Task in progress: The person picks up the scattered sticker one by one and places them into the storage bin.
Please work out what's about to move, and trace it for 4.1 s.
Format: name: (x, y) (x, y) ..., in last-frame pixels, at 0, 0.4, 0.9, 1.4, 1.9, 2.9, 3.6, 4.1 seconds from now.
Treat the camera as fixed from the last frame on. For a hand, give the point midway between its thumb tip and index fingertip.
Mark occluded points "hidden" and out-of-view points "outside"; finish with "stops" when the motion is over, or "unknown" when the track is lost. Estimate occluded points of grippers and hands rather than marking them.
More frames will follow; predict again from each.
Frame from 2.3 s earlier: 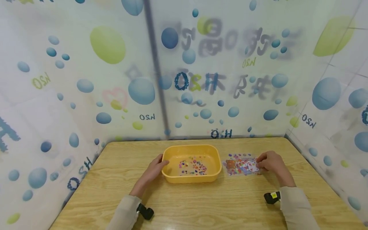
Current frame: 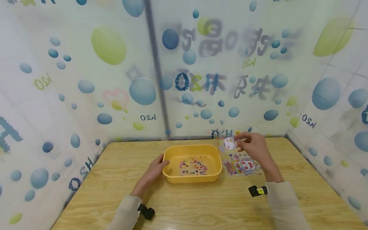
clear sticker sheet with bear and white bunny: (227, 142) (214, 139) (193, 150) (187, 157) (190, 162) (190, 165) stops
right hand: (233, 141) (228, 135) (203, 142) (194, 148) (200, 153) (203, 158) (204, 160) (202, 157)

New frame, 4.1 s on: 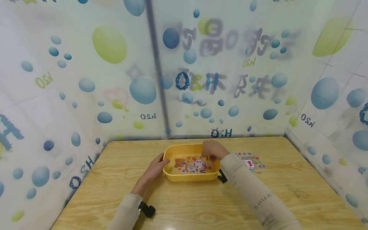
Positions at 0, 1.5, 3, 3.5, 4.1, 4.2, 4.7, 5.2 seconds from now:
right hand: (202, 156) (229, 152) (256, 162) (257, 163) (258, 162) (259, 162) (257, 164) (259, 160)

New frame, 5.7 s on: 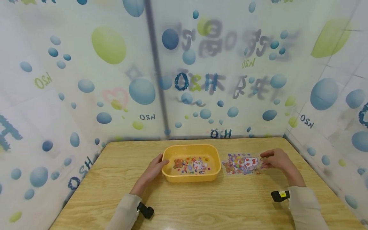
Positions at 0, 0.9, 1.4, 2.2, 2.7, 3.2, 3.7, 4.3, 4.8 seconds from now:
clear sticker sheet with red-bow white cat: (244, 162) (245, 153) (242, 145) (213, 149) (196, 154) (188, 158) (186, 160) (188, 162) (188, 163)
right hand: (260, 158) (262, 149) (259, 143) (228, 143) (208, 147) (197, 148) (192, 150) (196, 152) (200, 154)

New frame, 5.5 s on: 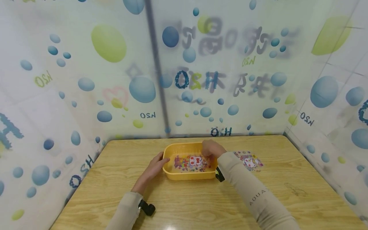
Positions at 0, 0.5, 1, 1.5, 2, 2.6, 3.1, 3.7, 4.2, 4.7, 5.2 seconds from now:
right hand: (202, 155) (202, 157) (202, 157) (202, 154) (207, 151) (219, 146) (235, 152) (249, 158) (250, 159) stops

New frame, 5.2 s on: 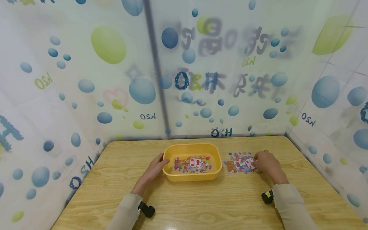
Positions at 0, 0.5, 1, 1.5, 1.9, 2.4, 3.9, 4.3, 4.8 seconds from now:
clear sticker sheet with bear and white bunny: (243, 164) (242, 164) (242, 164) (243, 163) (245, 162) (247, 158) (239, 146) (225, 146) (211, 151)
right hand: (251, 162) (252, 161) (252, 163) (255, 160) (258, 156) (261, 152) (254, 139) (240, 139) (224, 141)

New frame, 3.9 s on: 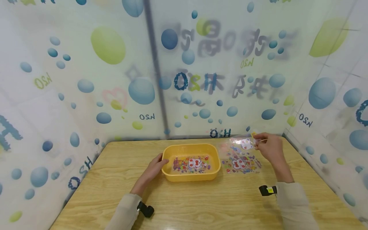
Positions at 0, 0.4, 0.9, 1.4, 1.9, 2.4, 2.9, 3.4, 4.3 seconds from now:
clear sticker sheet with bear and white bunny: (237, 146) (224, 146) (210, 151) (199, 154) (192, 157) (190, 161) stops
right hand: (252, 139) (238, 139) (223, 142) (210, 146) (202, 148) (197, 151) (198, 150) (200, 152) (202, 157)

